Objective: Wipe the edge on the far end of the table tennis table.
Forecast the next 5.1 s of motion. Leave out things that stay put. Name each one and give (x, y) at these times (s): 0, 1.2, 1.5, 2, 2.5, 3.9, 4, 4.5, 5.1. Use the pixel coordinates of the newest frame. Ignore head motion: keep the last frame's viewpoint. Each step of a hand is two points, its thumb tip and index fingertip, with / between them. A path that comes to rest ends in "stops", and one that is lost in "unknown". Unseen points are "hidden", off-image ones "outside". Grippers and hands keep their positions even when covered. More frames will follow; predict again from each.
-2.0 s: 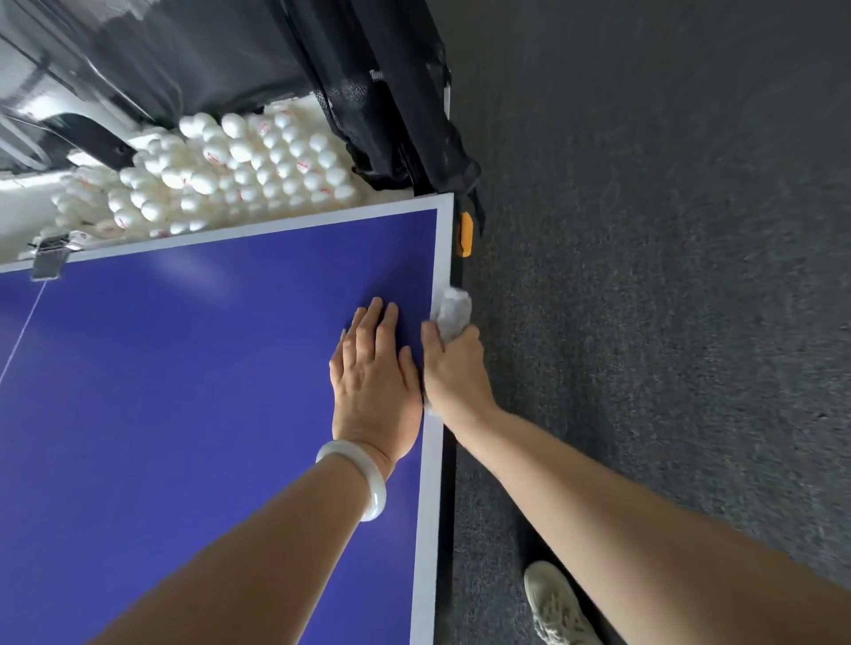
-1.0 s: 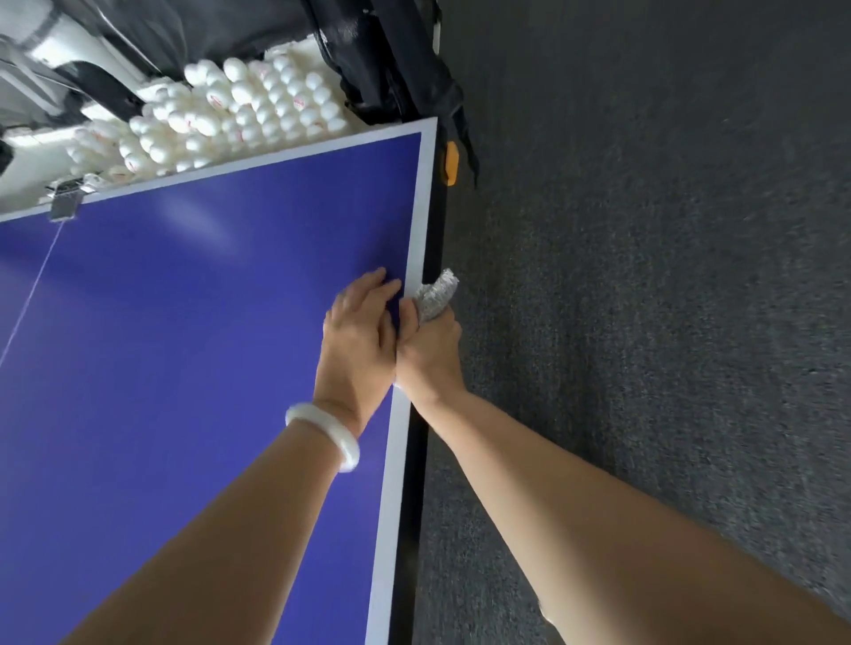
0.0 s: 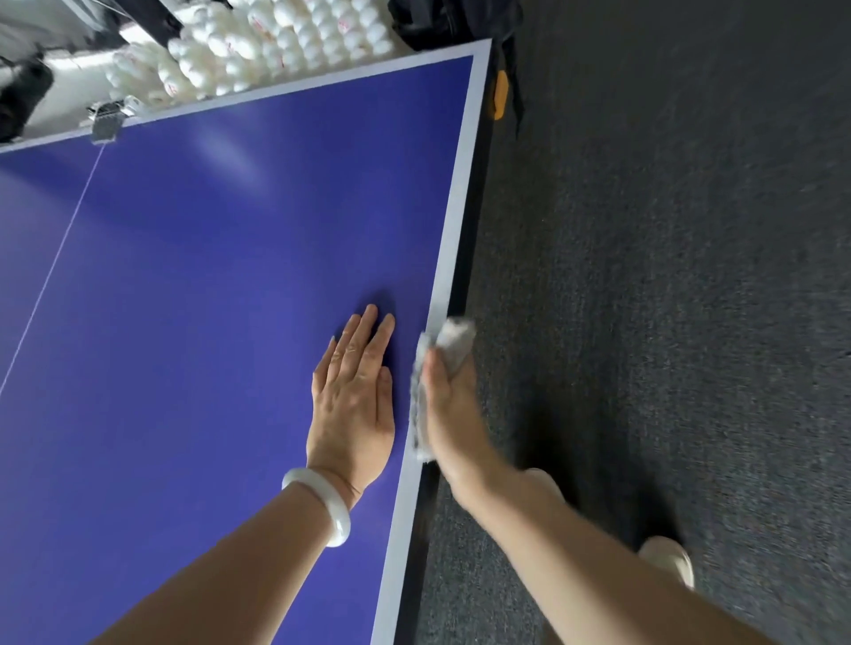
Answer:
grey cleaning cloth: (449, 348) (432, 432) (431, 433) (413, 523) (404, 572) outside outside outside outside
left hand: (377, 367)/(385, 318) (364, 424)/(385, 391) outside/(321, 577) outside/(318, 582) outside/(315, 579) outside outside outside outside
right hand: (424, 343)/(437, 330) (398, 446)/(433, 424) (403, 449)/(433, 425) (380, 540)/(426, 497) (369, 592)/(413, 535) outside outside outside outside

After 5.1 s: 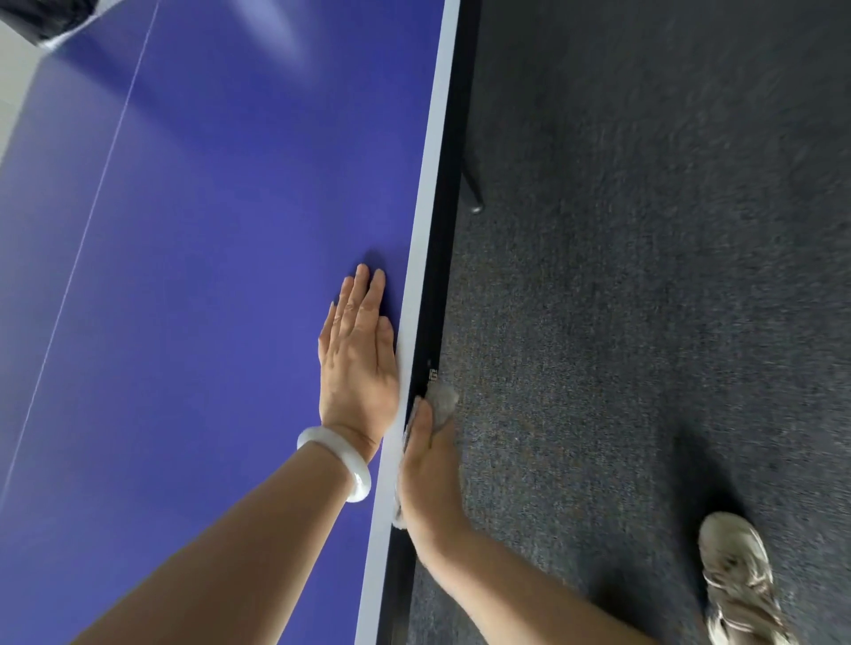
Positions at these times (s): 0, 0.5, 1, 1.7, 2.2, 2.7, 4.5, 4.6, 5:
grey cleaning cloth: (439, 403) (451, 335) (433, 462) (398, 612) outside outside hidden (394, 516) (417, 372)
left hand: (376, 321)/(373, 276) (371, 334)/(366, 296) (338, 523)/(338, 460) (328, 523)/(333, 464) (312, 515)/(313, 463) (314, 516)/(316, 463) (320, 521)/(315, 467) (323, 521)/(318, 467) (316, 545)/(334, 472)
right hand: (416, 402)/(408, 391) (425, 326)/(404, 361) (405, 463)/(396, 463) (359, 625)/(407, 554) outside/(390, 624) outside unknown

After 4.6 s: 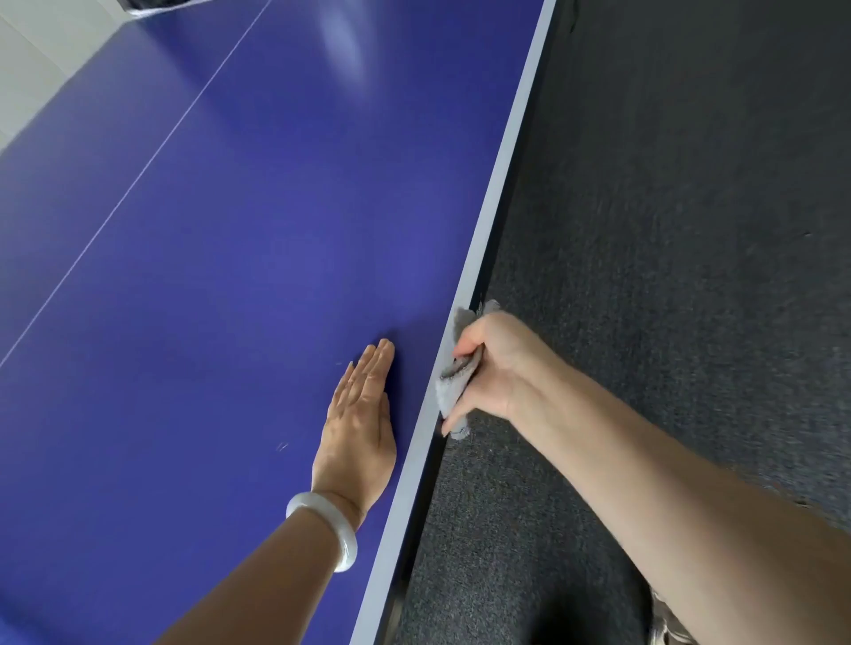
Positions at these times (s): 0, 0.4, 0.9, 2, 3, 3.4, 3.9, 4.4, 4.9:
grey cleaning cloth: (456, 378) (470, 298) (486, 259) (527, 138) (530, 106) (554, 20) outside outside outside
left hand: (377, 394)/(384, 346) (374, 406)/(391, 360) (442, 215)/(441, 181) (451, 207)/(444, 188) (492, 69)/(489, 42) (496, 61)/(490, 47) (499, 53)/(492, 54) outside outside
right hand: (445, 364)/(441, 361) (439, 297)/(476, 295) (454, 246)/(485, 256) (499, 126)/(507, 144) (509, 89)/(512, 117) (531, 19)/(537, 37) outside outside outside

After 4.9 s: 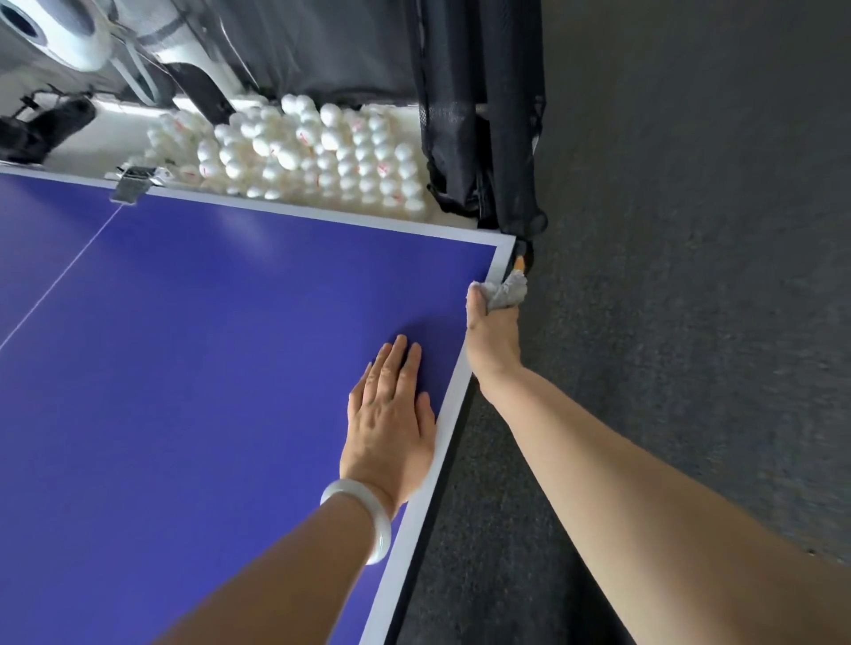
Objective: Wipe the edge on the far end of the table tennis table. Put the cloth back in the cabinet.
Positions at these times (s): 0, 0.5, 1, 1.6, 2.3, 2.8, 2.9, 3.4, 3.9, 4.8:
grey cleaning cloth: (504, 291) (536, 420) (635, 239) outside outside outside outside outside outside outside
left hand: (420, 390)/(409, 341) (418, 392)/(407, 342) (842, 233)/(817, 140) outside outside outside outside outside outside outside
right hand: (473, 286)/(500, 297) (522, 361)/(517, 398) (793, 185)/(674, 202) outside outside outside outside outside outside outside

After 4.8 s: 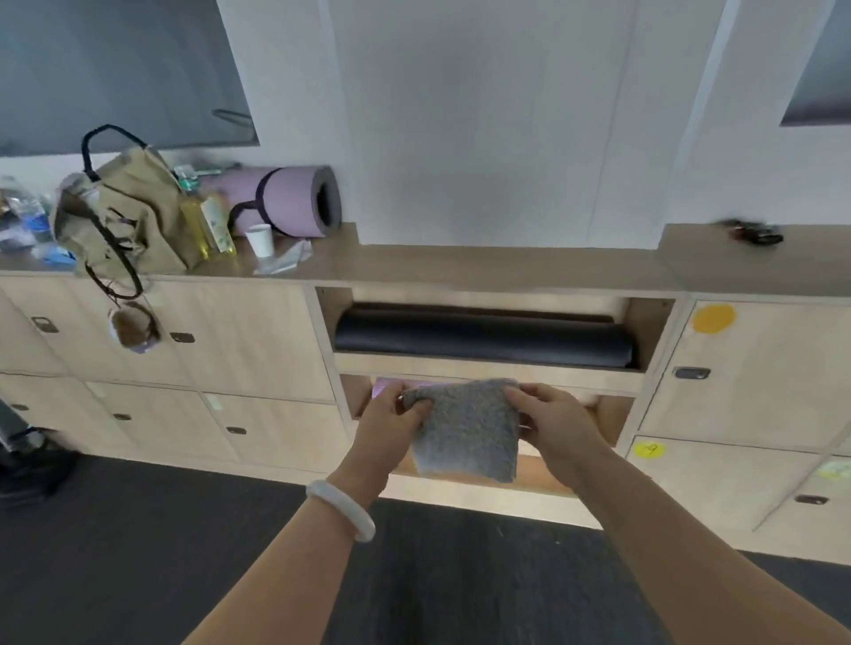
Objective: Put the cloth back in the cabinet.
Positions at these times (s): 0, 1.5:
grey cleaning cloth: (465, 428) (410, 250)
left hand: (426, 402)/(425, 406) (406, 253)/(410, 235)
right hand: (507, 393)/(502, 392) (416, 256)/(422, 239)

